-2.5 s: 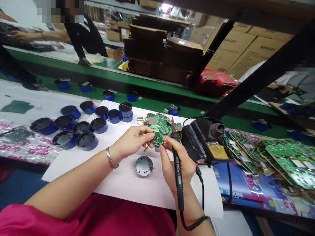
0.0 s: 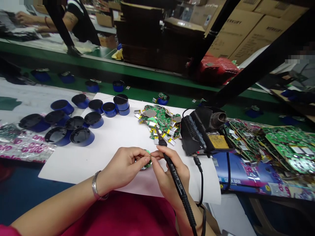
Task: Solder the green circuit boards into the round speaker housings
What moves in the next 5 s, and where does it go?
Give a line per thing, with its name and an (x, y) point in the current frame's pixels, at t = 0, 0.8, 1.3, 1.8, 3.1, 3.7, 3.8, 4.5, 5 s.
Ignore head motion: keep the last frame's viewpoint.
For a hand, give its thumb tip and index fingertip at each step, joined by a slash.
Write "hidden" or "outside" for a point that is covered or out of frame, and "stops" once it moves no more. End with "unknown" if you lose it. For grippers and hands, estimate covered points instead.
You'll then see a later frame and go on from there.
black soldering iron: (172, 169) (173, 170) (172, 171) (180, 171) (166, 179) (187, 177) (203, 183) (181, 208) (179, 206)
left hand: (150, 157)/(153, 162) (150, 157)/(153, 162) (150, 156)/(151, 161) (152, 158)/(153, 164) (146, 160)/(148, 163) (145, 165)/(146, 170) stops
right hand: (156, 158)/(157, 147) (157, 158)/(158, 148) (157, 159)/(158, 150) (160, 158)/(166, 148) (154, 168)/(155, 156) (174, 170)/(177, 155) (188, 175)/(188, 164) (171, 194)/(175, 200) (167, 192)/(170, 199)

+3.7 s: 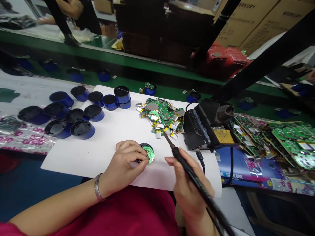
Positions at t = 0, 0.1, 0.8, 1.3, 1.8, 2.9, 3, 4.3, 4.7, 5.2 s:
black soldering iron: (190, 172) (207, 177) (184, 202) (182, 200) (180, 202) (165, 179) (165, 179) (163, 177) (197, 159) (197, 163)
left hand: (146, 159)/(147, 163) (146, 158)/(147, 164) (145, 158)/(147, 162) (146, 158)/(148, 163) (146, 157)/(147, 163) (142, 158)/(146, 162) (142, 158)/(145, 162) (141, 159)/(142, 165) stops
right hand: (176, 164)/(180, 150) (191, 170)/(191, 158) (173, 188)/(178, 195) (169, 186)/(173, 193) (169, 188)/(173, 201) (154, 164)/(152, 157) (153, 165)/(152, 157) (152, 163)/(151, 154) (178, 152)/(181, 141) (176, 156)/(181, 160)

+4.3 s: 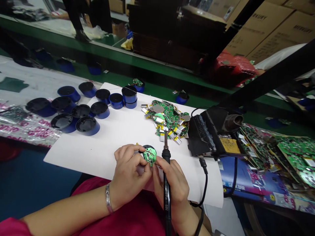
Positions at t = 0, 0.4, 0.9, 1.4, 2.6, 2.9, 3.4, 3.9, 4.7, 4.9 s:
black soldering iron: (167, 182) (204, 167) (205, 171) (202, 168) (197, 170) (199, 166) (173, 181) (178, 177) (177, 169) (178, 169)
round blue speaker housing: (148, 155) (148, 155) (148, 156) (148, 156) (148, 155) (149, 155) (148, 156) (151, 157) (153, 77) (148, 75)
green circuit board with battery: (150, 156) (150, 156) (150, 156) (149, 157) (150, 157) (150, 157) (150, 157) (154, 157) (158, 72) (151, 71)
left hand: (145, 161)/(146, 167) (144, 161)/(145, 167) (145, 162)/(145, 168) (145, 163)/(145, 169) (145, 163)/(145, 169) (144, 163)/(145, 169) (145, 162)/(145, 168) (148, 161)/(148, 160) (157, 78)/(155, 74) (145, 75)/(144, 72)
right hand: (156, 166)/(156, 157) (184, 158)/(188, 146) (182, 162)/(188, 167) (178, 159)/(185, 165) (174, 164)/(183, 169) (179, 159)/(184, 152) (163, 166)/(160, 160) (168, 164)/(169, 156) (169, 160)/(172, 152) (167, 160)/(170, 152)

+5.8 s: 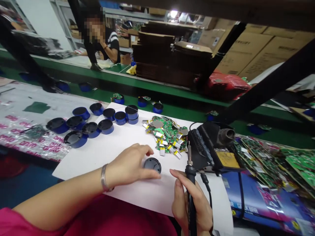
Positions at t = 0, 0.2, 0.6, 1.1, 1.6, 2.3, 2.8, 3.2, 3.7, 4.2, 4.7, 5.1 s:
black soldering iron: (191, 197) (194, 201) (195, 198) (180, 186) (189, 185) (193, 163) (182, 162) (185, 184) (190, 193) (198, 186) (191, 190) (176, 197)
round blue speaker housing: (152, 168) (153, 169) (153, 169) (153, 169) (153, 169) (152, 169) (151, 173) (150, 174) (151, 177) stops
green circuit board with battery: hidden hidden (164, 131) (158, 152) (161, 148) (174, 137) (162, 145) (162, 163) (164, 169) (170, 159) (165, 166) (155, 177)
left hand: (156, 169)/(151, 154) (166, 136)/(164, 132) (165, 134)/(167, 134) (160, 154)/(159, 144) (154, 150)/(165, 144) (150, 177)/(156, 161) (152, 185)/(152, 162) (154, 188)/(151, 166) (157, 182)/(156, 173) (161, 161)/(164, 163) (152, 177)/(155, 175) (150, 174)/(153, 177)
right hand: (176, 182)/(178, 176) (178, 183)/(181, 179) (179, 183)/(183, 177) (165, 167)/(171, 160) (172, 166)/(178, 158) (182, 146)/(182, 137) (169, 147)/(172, 139) (171, 168)/(175, 158) (173, 173)/(179, 163) (179, 165)/(188, 157) (173, 170)/(178, 160) (164, 182)/(164, 170)

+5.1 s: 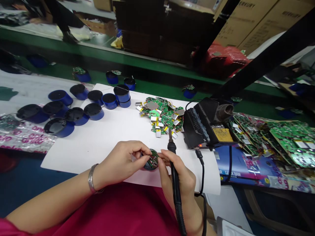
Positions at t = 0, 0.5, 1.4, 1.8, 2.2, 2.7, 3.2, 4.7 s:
black soldering iron: (175, 174) (179, 169) (180, 168) (183, 170) (183, 171) (173, 177) (172, 180) (197, 216)
left hand: (148, 156)/(151, 158) (152, 157)/(157, 160) (152, 157)/(156, 160) (155, 158)/(157, 160) (156, 154)/(156, 159) (153, 160)/(154, 165) (152, 165)/(154, 170) (151, 166)/(153, 172)
right hand: (162, 162)/(162, 151) (162, 157)/(163, 147) (161, 157)/(163, 146) (164, 156)/(168, 146) (164, 158)/(167, 148) (161, 167)/(159, 154) (160, 170)/(158, 157) (183, 203)/(186, 212)

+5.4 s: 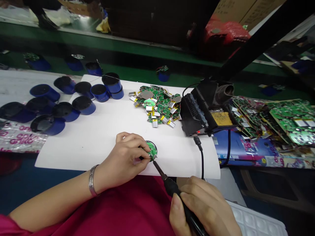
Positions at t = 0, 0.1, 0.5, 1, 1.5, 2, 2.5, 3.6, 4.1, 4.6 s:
black soldering iron: (185, 206) (184, 207) (199, 177) (172, 173) (170, 177) (169, 177) (172, 176) (201, 175) (202, 172) (199, 169)
left hand: (148, 156)/(150, 162) (148, 156)/(150, 162) (148, 156)/(150, 162) (148, 157)/(151, 163) (143, 155)/(146, 162) (143, 155)/(145, 163) (142, 156)/(143, 165) (143, 155)/(142, 163) stops
right hand: (177, 191)/(176, 198) (178, 193)/(178, 203) (184, 173)/(191, 162) (159, 161)/(156, 154) (157, 164)/(157, 156) (156, 164)/(156, 156) (161, 164)/(162, 153) (179, 168)/(186, 169) (180, 166)/(188, 168) (179, 161)/(184, 148)

